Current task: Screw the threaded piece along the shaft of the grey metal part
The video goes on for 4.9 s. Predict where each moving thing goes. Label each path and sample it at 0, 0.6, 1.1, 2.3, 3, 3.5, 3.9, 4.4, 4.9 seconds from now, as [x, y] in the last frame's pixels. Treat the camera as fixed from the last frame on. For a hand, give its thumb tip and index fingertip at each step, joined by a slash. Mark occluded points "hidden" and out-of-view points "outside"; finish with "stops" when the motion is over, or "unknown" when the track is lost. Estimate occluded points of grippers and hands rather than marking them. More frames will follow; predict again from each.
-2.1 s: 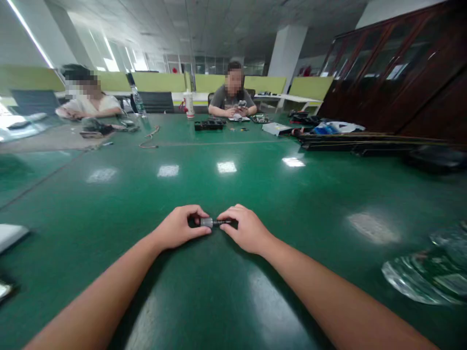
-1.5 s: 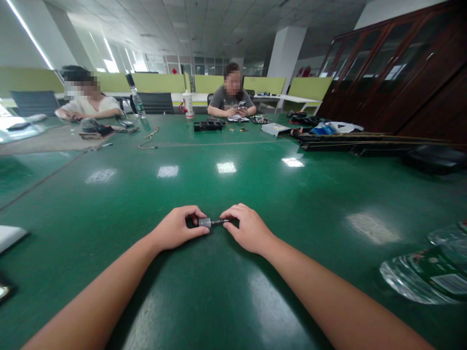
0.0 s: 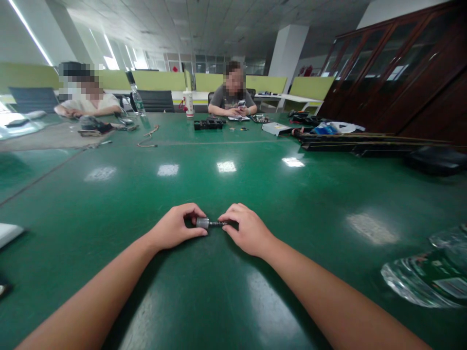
black threaded piece: [230, 224] [224, 223] [224, 226] [227, 226] [231, 224] [233, 222] [241, 218] [233, 223] [227, 225]
right hand: [224, 226]/[217, 223] [222, 228]/[213, 220] [220, 229]/[213, 226] [220, 232]/[219, 228] [223, 227]/[221, 225] [225, 226]/[223, 223] [235, 221]/[232, 219] [225, 226]/[221, 223] [223, 230]/[214, 221]

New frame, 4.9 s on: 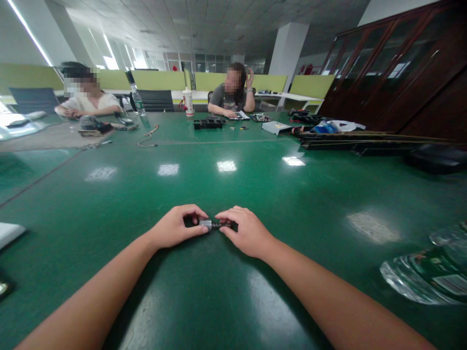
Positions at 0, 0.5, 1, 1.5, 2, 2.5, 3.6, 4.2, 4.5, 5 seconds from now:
black threaded piece: [226, 224] [225, 225] [225, 225] [226, 226] [227, 226] [229, 224] [239, 219] [227, 224] [225, 225] [224, 227]
right hand: [222, 229]/[214, 220] [219, 231]/[213, 225] [219, 231]/[213, 226] [219, 232]/[216, 227] [220, 231]/[219, 227] [223, 229]/[221, 226] [236, 223]/[233, 222] [221, 229]/[214, 222] [222, 230]/[215, 223] [219, 233]/[213, 226]

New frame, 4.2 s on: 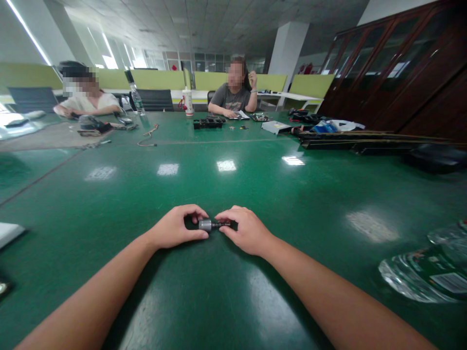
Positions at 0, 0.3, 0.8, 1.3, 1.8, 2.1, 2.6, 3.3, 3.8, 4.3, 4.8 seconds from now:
black threaded piece: [227, 224] [225, 225] [224, 227] [225, 227] [226, 225] [228, 224] [232, 223] [243, 217] [233, 222] [227, 225] [224, 227]
right hand: [222, 229]/[214, 222] [222, 229]/[215, 223] [219, 232]/[213, 226] [218, 233]/[215, 228] [220, 231]/[217, 227] [222, 229]/[219, 226] [226, 227]/[222, 225] [237, 220]/[233, 218] [225, 227]/[221, 224] [220, 229]/[215, 226] [218, 233]/[214, 227]

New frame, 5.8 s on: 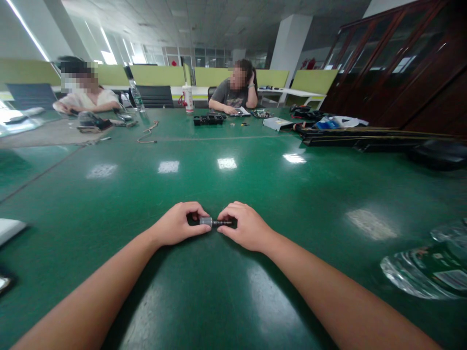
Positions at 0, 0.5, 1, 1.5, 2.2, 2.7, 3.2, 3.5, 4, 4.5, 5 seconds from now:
black threaded piece: [226, 223] [227, 222] [229, 222] [231, 221] [233, 220] [234, 219] [235, 219] [238, 218] [233, 219] [227, 221] [225, 224]
right hand: [220, 229]/[220, 224] [221, 227]/[221, 224] [222, 226]/[221, 223] [223, 225]/[223, 223] [225, 224]/[224, 222] [225, 223]/[225, 221] [227, 223]/[227, 221] [231, 221]/[230, 219] [224, 225]/[221, 222] [220, 226]/[216, 223] [218, 230]/[214, 223]

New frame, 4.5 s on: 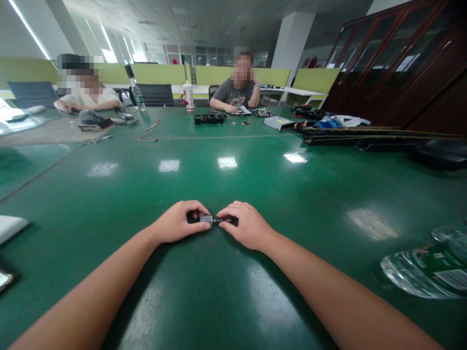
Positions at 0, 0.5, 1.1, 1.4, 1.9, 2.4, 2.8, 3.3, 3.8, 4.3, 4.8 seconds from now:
black threaded piece: [228, 220] [226, 222] [227, 222] [228, 222] [230, 221] [233, 219] [244, 213] [229, 220] stops
right hand: [221, 224]/[217, 221] [219, 228]/[215, 222] [221, 227]/[217, 223] [221, 227]/[219, 223] [221, 226]/[221, 223] [225, 223]/[224, 221] [237, 217]/[236, 214] [224, 225]/[217, 218] [222, 225]/[215, 219] [220, 226]/[214, 222] [221, 227]/[217, 223]

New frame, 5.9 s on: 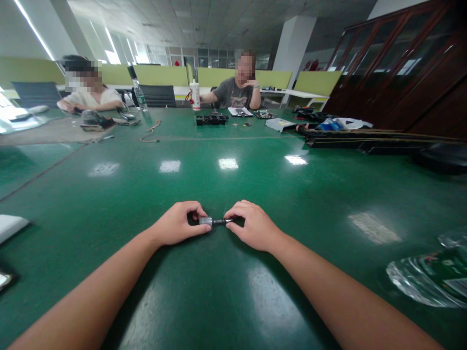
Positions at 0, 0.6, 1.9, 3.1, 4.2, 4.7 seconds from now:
right hand: [229, 224]/[225, 222] [238, 221]/[234, 218] [224, 228]/[217, 225] [223, 228]/[218, 226] [226, 226]/[224, 224] [228, 225]/[226, 223]

